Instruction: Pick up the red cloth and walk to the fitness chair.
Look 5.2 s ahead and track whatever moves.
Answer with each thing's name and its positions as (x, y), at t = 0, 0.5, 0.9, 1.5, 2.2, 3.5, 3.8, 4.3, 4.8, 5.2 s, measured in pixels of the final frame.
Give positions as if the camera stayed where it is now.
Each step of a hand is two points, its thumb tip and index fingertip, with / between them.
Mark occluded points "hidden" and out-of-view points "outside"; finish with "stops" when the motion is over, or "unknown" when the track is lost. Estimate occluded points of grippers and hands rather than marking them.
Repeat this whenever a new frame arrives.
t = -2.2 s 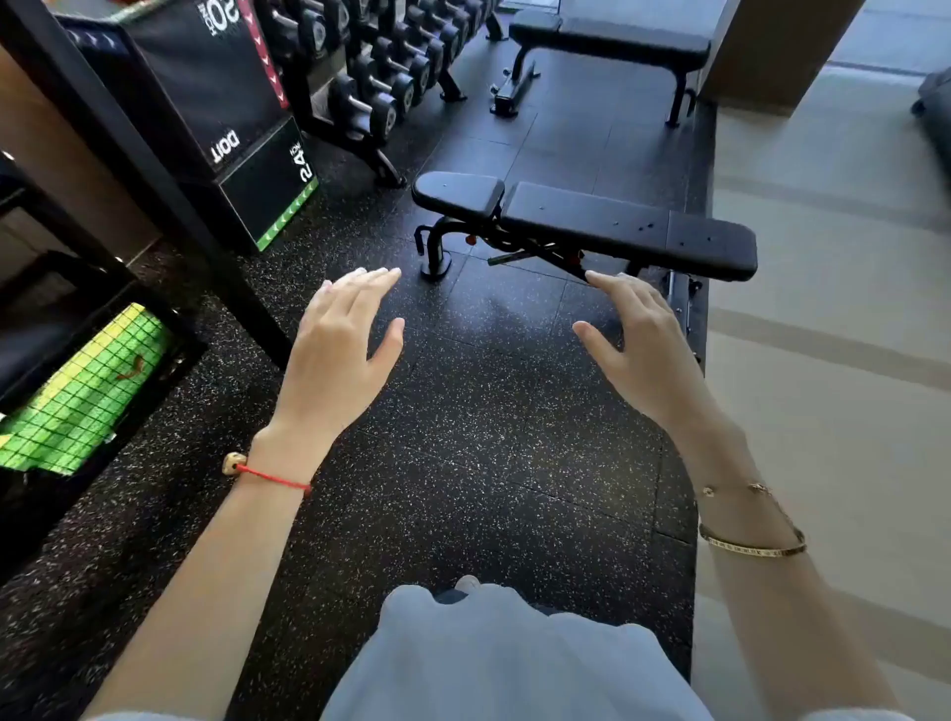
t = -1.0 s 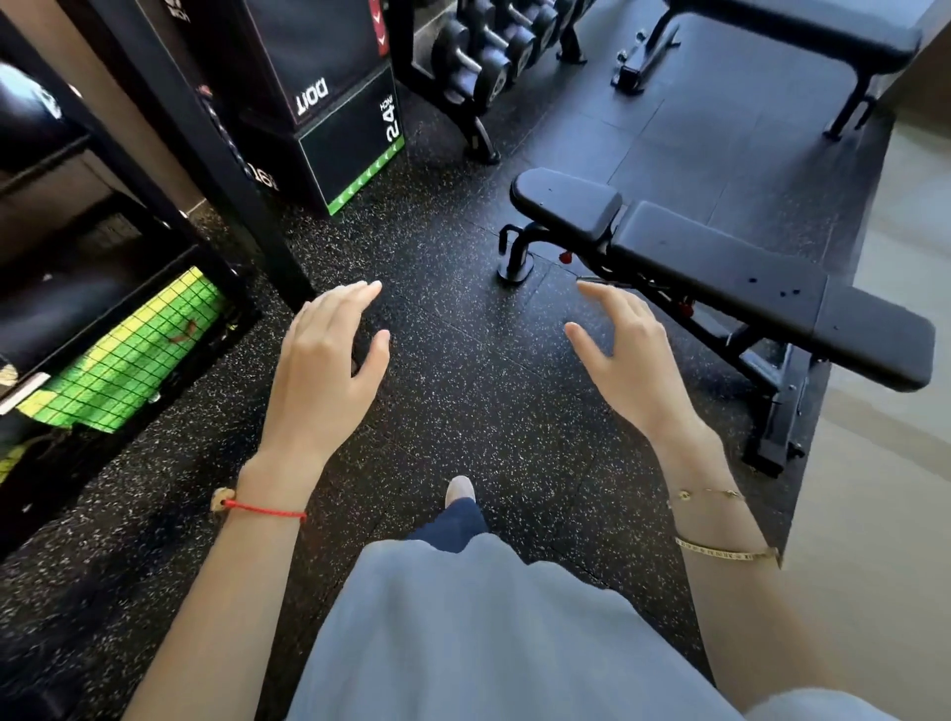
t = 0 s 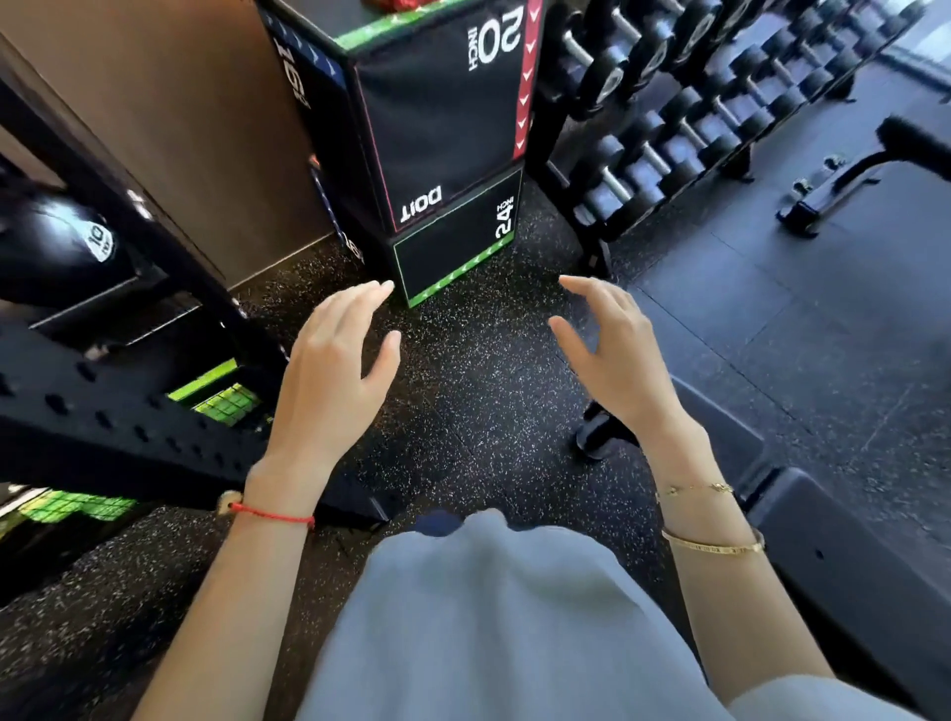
red cloth: (398, 4) (398, 4) (398, 4) (398, 4) (398, 4) outside outside (503, 35) (546, 140) (606, 271)
left hand: (390, 330)/(385, 283) (359, 147)/(351, 117) (347, 22)/outside outside outside outside outside outside (506, 64)/(523, 64) (582, 170)/(598, 173)
right hand: (558, 318)/(566, 279) (474, 133)/(477, 113) (440, 14)/outside outside outside outside outside (511, 11)/(518, 21) (554, 118)/(565, 131) (620, 252)/(632, 261)

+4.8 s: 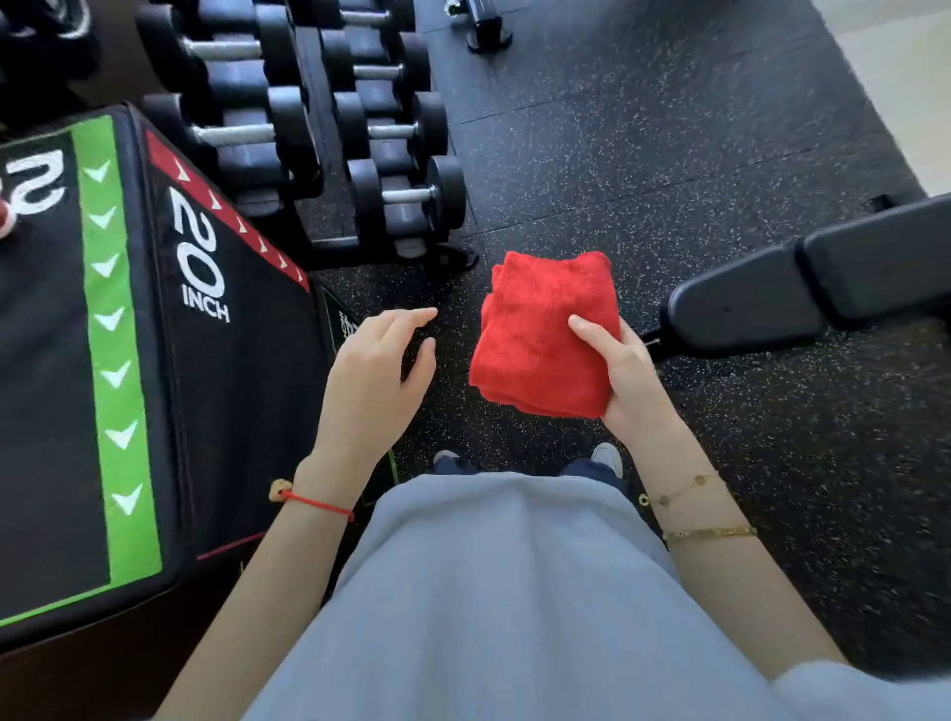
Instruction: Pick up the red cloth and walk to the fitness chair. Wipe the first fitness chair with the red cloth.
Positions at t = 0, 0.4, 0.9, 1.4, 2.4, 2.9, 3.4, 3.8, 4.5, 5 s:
red cloth: (545, 334) (836, 386) outside outside (915, 302) (823, 266) (777, 283) (782, 290) (754, 293) (744, 299)
left hand: (425, 343)/(430, 313) (720, 351)/(722, 328) (909, 345)/(905, 331) (927, 264)/(924, 254) (826, 316)/(817, 309) (722, 323)/(717, 313) (708, 324)/(704, 317) (705, 323)/(701, 315) (688, 317)/(680, 306) (687, 317)/(680, 307)
right hand: (567, 324)/(565, 309) (879, 380)/(868, 361) outside outside (934, 289)/(927, 281) (828, 261)/(832, 250) (786, 275)/(795, 257) (766, 306)/(756, 283) (742, 312)/(733, 289) (740, 303)/(726, 291)

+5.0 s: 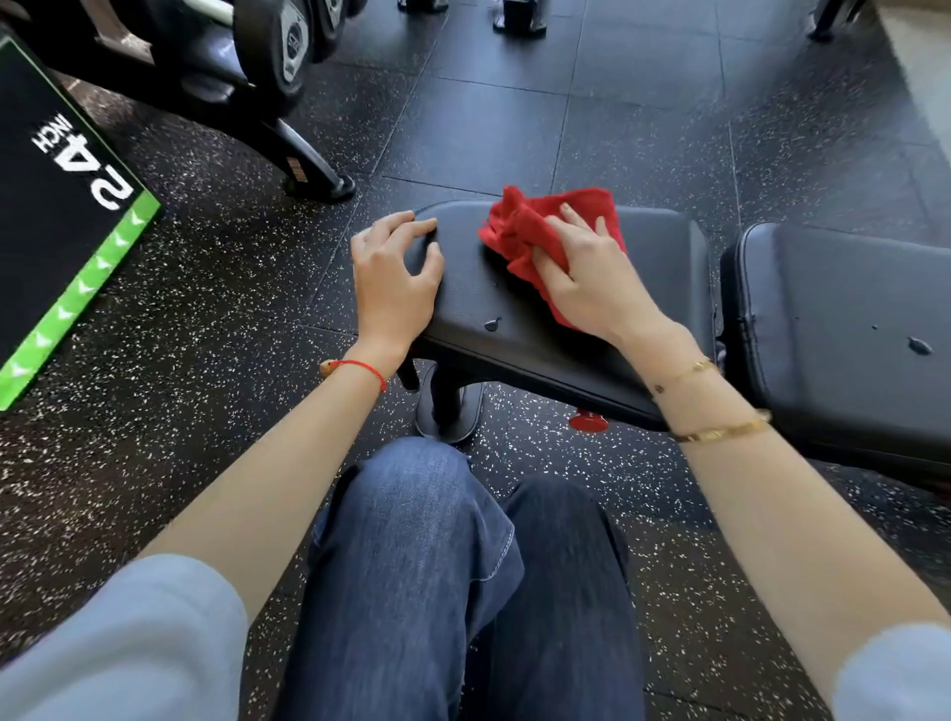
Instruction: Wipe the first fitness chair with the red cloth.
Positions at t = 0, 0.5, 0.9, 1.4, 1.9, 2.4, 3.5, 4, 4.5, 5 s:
red cloth: (548, 242) (549, 256) (570, 294) (546, 290) (500, 264) (507, 247) (560, 233) (603, 228) (628, 243) (641, 300)
left hand: (431, 247)/(431, 228) (431, 244)/(431, 225) (429, 247)/(428, 225) (420, 273)/(379, 246) (419, 269)/(375, 246) (421, 270)/(394, 241) (453, 269)/(457, 258) stops
right hand: (539, 249)/(520, 215) (521, 266)/(519, 225) (547, 318)/(539, 274) (514, 335)/(514, 275) (475, 304)/(467, 255) (478, 279)/(470, 234) (524, 265)/(524, 215) (559, 254)/(594, 198) (610, 265)/(615, 234) (628, 333)/(636, 286)

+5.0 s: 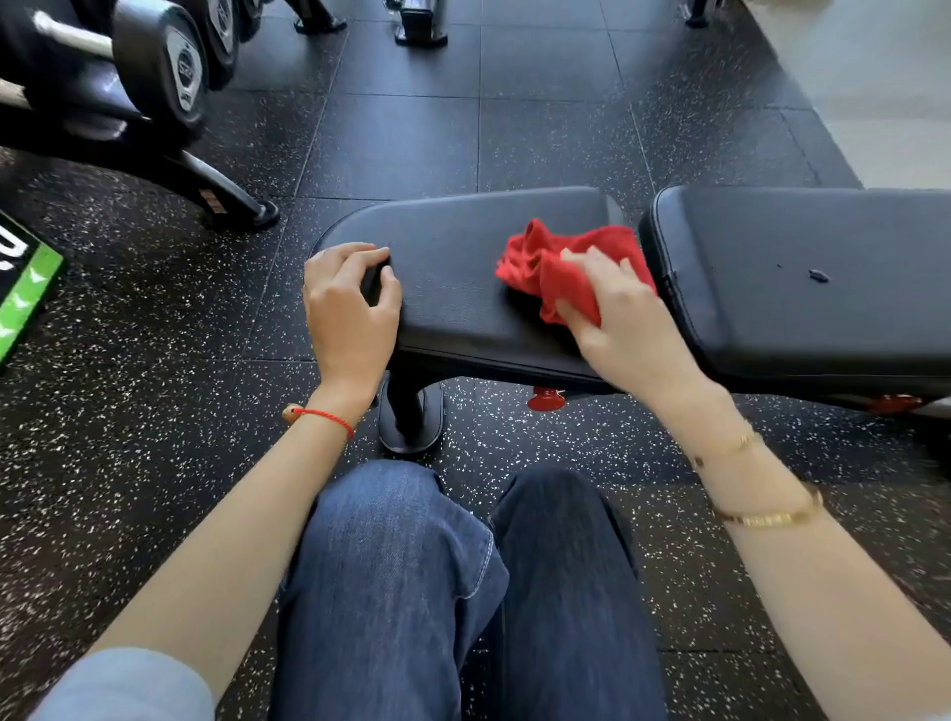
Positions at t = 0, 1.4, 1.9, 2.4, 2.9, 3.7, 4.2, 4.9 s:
red cloth: (571, 269) (527, 192) (447, 219) (473, 261) (516, 307) (757, 296) (745, 213) (731, 239)
left hand: (384, 267)/(385, 256) (386, 268)/(387, 254) (349, 281)/(347, 264) (350, 281)/(350, 272) (409, 273)/(421, 253) (629, 288)/(645, 270) (641, 254)/(646, 235) (642, 259)/(638, 235)
right hand: (564, 303)/(564, 257) (512, 215)/(514, 181) (445, 249)/(440, 209) (471, 299)/(462, 251) (509, 352)/(493, 309) (750, 337)/(746, 285) (730, 242)/(731, 207) (718, 277)/(710, 231)

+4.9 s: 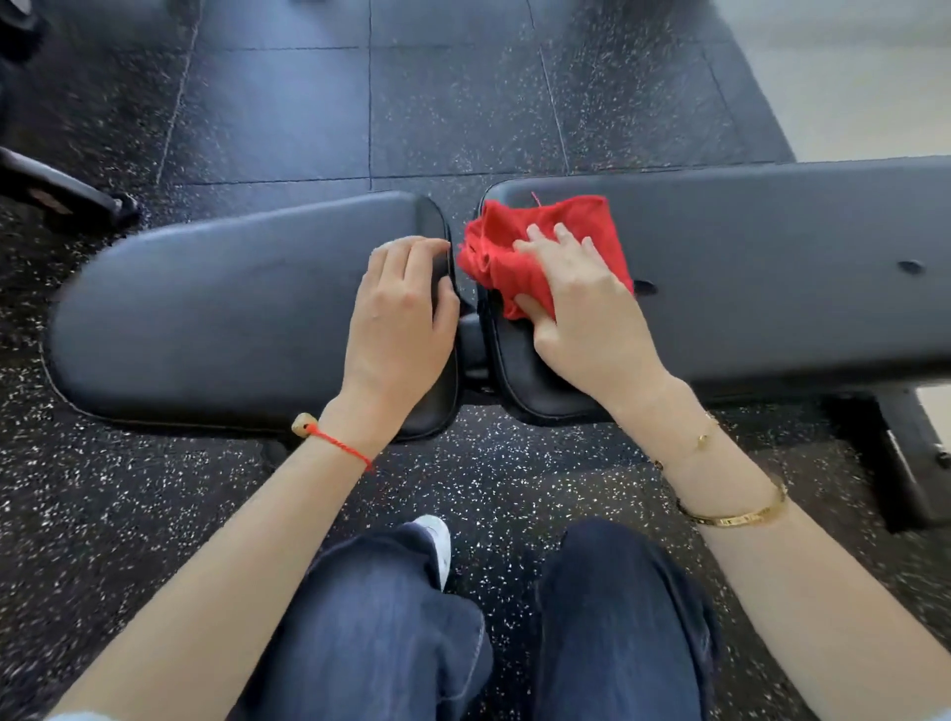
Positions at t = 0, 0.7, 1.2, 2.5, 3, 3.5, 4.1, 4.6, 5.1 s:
red cloth: (541, 250) (600, 299) (613, 277) (581, 266) (561, 229) (663, 274) (612, 244) (624, 237) (620, 232)
left hand: (440, 281)/(440, 250) (482, 299)/(479, 263) (491, 310)/(494, 286) (487, 322)/(489, 302) (483, 319)/(487, 313) (483, 315)/(488, 320) (490, 318)/(492, 314) (498, 326)/(495, 306) (472, 322)/(475, 300)
right hand: (529, 295)/(520, 241) (597, 342)/(580, 286) (607, 322)/(590, 268) (575, 312)/(557, 263) (545, 267)/(532, 217) (644, 316)/(637, 265) (591, 283)/(584, 234) (603, 273)/(598, 214) (603, 272)/(593, 218)

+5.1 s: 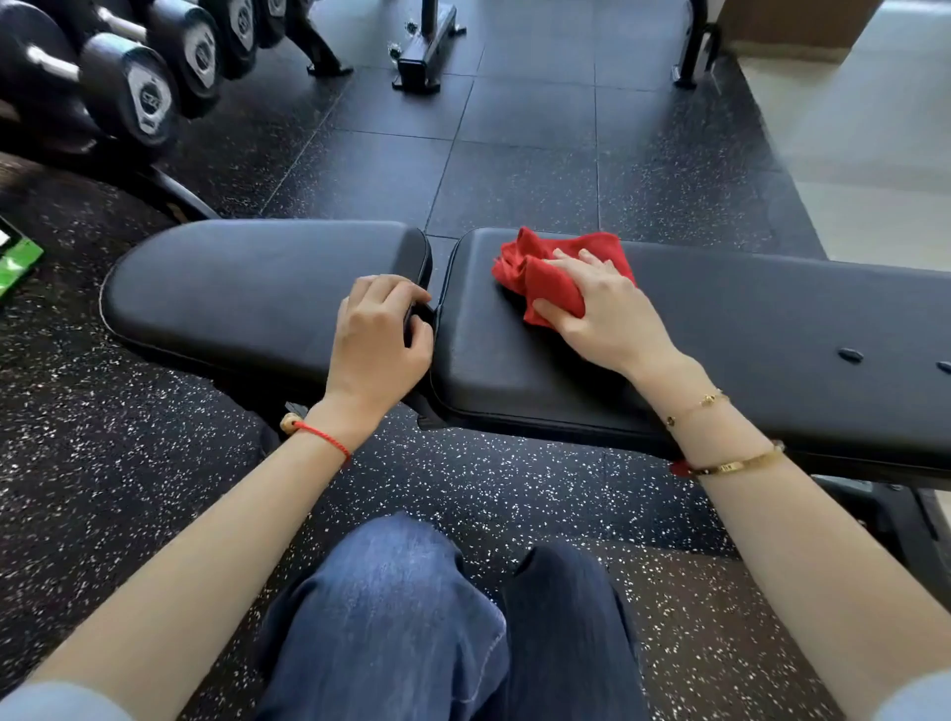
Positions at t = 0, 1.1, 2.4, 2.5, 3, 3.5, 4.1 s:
red cloth: (557, 272) (461, 328) (596, 320) (645, 283) (598, 327) (507, 362) (569, 342)
left hand: (414, 320)/(423, 305) (376, 325)/(391, 310) (374, 327)/(392, 314) (374, 327)/(392, 314) (372, 327)/(391, 315) (375, 328)/(391, 316) (460, 322)/(474, 303)
right hand: (537, 302)/(538, 258) (439, 376)/(436, 333) (578, 356)/(576, 309) (619, 309)/(632, 266) (582, 366)/(577, 318) (493, 411)/(483, 360) (551, 376)/(547, 331)

